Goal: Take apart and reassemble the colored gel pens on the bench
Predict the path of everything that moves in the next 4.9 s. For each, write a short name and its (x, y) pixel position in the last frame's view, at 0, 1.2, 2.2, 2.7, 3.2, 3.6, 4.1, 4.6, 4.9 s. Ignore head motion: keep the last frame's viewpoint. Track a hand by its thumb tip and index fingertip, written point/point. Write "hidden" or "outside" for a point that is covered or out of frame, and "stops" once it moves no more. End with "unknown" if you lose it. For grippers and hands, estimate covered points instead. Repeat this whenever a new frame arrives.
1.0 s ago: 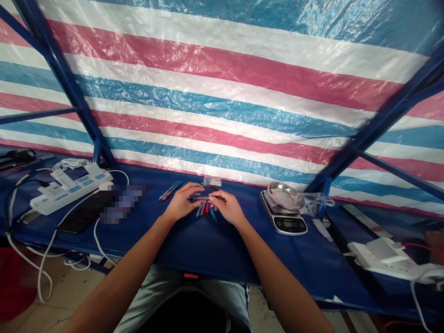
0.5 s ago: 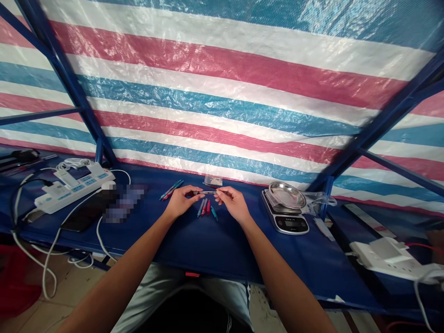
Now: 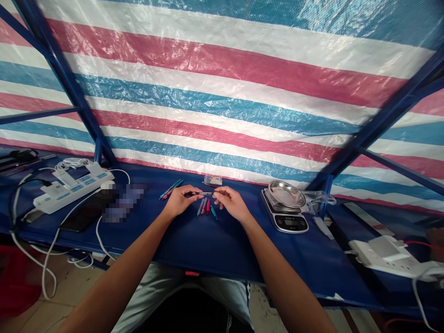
grey gel pen barrel: (199, 193) (194, 189) (196, 198) (199, 205) stops
black pen grip section: (217, 193) (230, 190) (232, 193) (218, 203) (217, 204) stops
left hand: (203, 196)/(202, 193) (198, 192)/(197, 188) (201, 198)/(200, 197) (202, 197)/(202, 192) (209, 204)/(213, 198) (209, 206)/(213, 200) (183, 188)/(182, 180) (176, 189)/(179, 180) (177, 188)/(179, 182)
right hand: (216, 195)/(215, 192) (229, 189)/(227, 189) (231, 192)/(231, 193) (215, 208)/(214, 203) (211, 220)/(211, 205) (213, 218)/(211, 204) (217, 204)/(214, 199) stops

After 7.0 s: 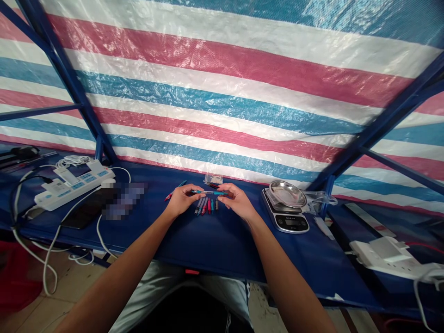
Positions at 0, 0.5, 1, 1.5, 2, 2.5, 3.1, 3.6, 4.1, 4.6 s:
blue gel pen barrel: (198, 192) (198, 191) (194, 189) (194, 187) (194, 190) (197, 205) stops
red gel pen barrel: (170, 195) (170, 195) (170, 195) (170, 195) (170, 195) (170, 195) (191, 189) (199, 194) stops
left hand: (205, 196)/(203, 191) (204, 194)/(202, 191) (199, 191)/(196, 190) (199, 188)/(199, 185) (197, 190)/(195, 185) (197, 191)/(196, 190) (195, 189)/(198, 183) (205, 197)/(204, 195) stops
right hand: (218, 198)/(219, 189) (221, 193)/(221, 193) (228, 190)/(228, 189) (225, 193)/(223, 191) (225, 194)/(226, 194) (221, 199)/(220, 198) (220, 193)/(220, 188) (220, 191)/(219, 192) (221, 191)/(220, 194) (219, 197)/(218, 193)

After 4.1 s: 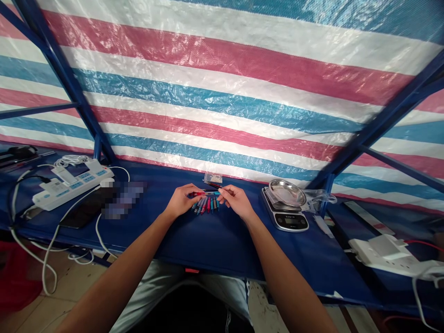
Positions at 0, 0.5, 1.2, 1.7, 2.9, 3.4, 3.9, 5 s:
red gel pen barrel: (198, 193) (199, 193) (198, 192) (192, 187) (196, 194) (192, 194) (195, 197) (194, 203)
left hand: (204, 196)/(205, 194) (203, 195)/(205, 193) (202, 194)/(203, 192) (196, 188)/(194, 188) (201, 196)/(204, 191) (197, 190)/(199, 188) (200, 194)/(204, 193) (205, 218)/(209, 199)
right hand: (220, 190)/(220, 193) (218, 195)/(217, 192) (222, 193)/(223, 191) (230, 185)/(231, 184) (222, 196)/(221, 196) (224, 195)/(224, 192) (222, 198)/(220, 198) (208, 216)/(207, 200)

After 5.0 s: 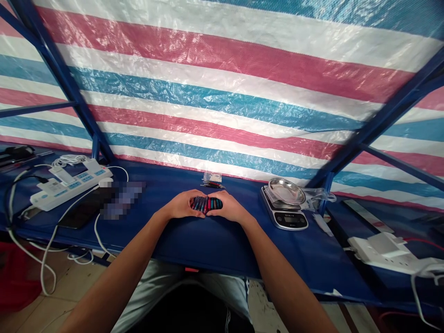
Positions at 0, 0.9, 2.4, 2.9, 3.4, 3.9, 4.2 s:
red gel pen barrel: (193, 203) (192, 198) (197, 190) (192, 179) (188, 180) (192, 188) (193, 188)
red pen grip section: (209, 204) (209, 204) (209, 204) (209, 204) (209, 204) (219, 185) (219, 184)
thin pen ink refill: hidden hidden (208, 192) (202, 169) (199, 171) (206, 185) (207, 185)
left hand: (204, 217)/(208, 198) (194, 198)/(198, 194) (204, 190)/(205, 188) (194, 180)/(194, 173) (194, 182)/(192, 174) (201, 190)/(201, 185) (203, 191)/(202, 186)
right hand: (208, 215)/(206, 200) (222, 191)/(216, 190) (220, 193)/(215, 194) (220, 188)/(217, 186) (207, 213)/(207, 197) (226, 184)/(220, 181) (226, 182)/(219, 183)

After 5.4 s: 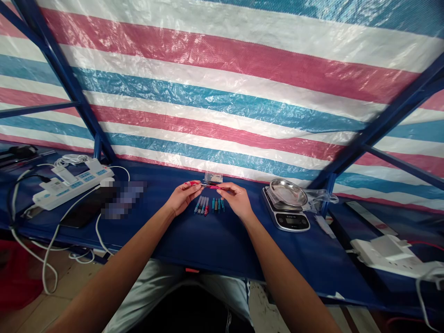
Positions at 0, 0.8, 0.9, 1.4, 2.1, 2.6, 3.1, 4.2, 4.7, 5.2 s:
blue gel pen barrel: (198, 204) (198, 204) (198, 204) (198, 204) (198, 204) (198, 204) (197, 203) (197, 196) (195, 184) (196, 183)
red gel pen barrel: (194, 184) (196, 188) (196, 188) (198, 189) (198, 187) (182, 187) (179, 190) stops
red pen grip section: (216, 187) (215, 190) (215, 190) (215, 190) (207, 180) (188, 182) (189, 183) (189, 183) hidden hidden
thin pen ink refill: hidden hidden hidden hidden hidden hidden hidden (209, 192) (202, 172) (194, 171)
left hand: (200, 186)/(199, 182) (202, 192)/(202, 186) (202, 192)/(203, 187) (203, 193)/(203, 187) (200, 190)/(197, 188) (188, 188)/(188, 186) (200, 201)/(203, 195) (203, 193)/(208, 191) (199, 185)/(199, 177) (197, 184)/(197, 175)
right hand: (219, 190)/(218, 187) (217, 193)/(217, 190) (217, 194)/(217, 189) (218, 193)/(216, 189) (220, 192)/(219, 187) (228, 195)/(217, 190) (225, 191)/(218, 187) (221, 193)/(215, 193) (222, 191)/(218, 188) (211, 215)/(210, 199)

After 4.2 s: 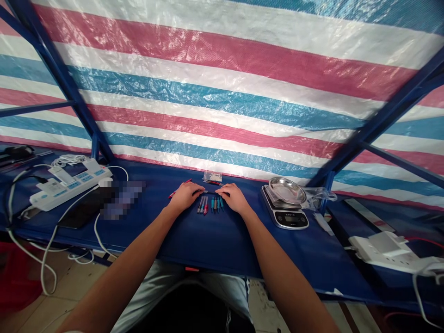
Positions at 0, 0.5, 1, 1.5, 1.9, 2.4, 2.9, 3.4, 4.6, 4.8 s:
blue gel pen barrel: (196, 195) (194, 183) (196, 182) (198, 187) stops
light blue pen grip section: (212, 203) (212, 203) (212, 203) (221, 184) (220, 188) (214, 187) (211, 189) stops
thin pen ink refill: (208, 191) (201, 171) (193, 170) (207, 183) (209, 185) (205, 187) hidden hidden hidden hidden
left hand: (202, 192)/(207, 190) (199, 184)/(198, 176) (196, 184)/(196, 174) (199, 190)/(206, 183) (200, 192)/(208, 185) (201, 188)/(200, 177) (202, 189)/(202, 185) stops
right hand: (220, 192)/(215, 192) (221, 190)/(217, 187) (210, 214)/(209, 198) (227, 183)/(221, 181) (227, 183)/(221, 183) (220, 189)/(219, 186) (217, 189)/(215, 190) (216, 191)/(215, 186) (216, 191)/(213, 194) (214, 192)/(213, 196)

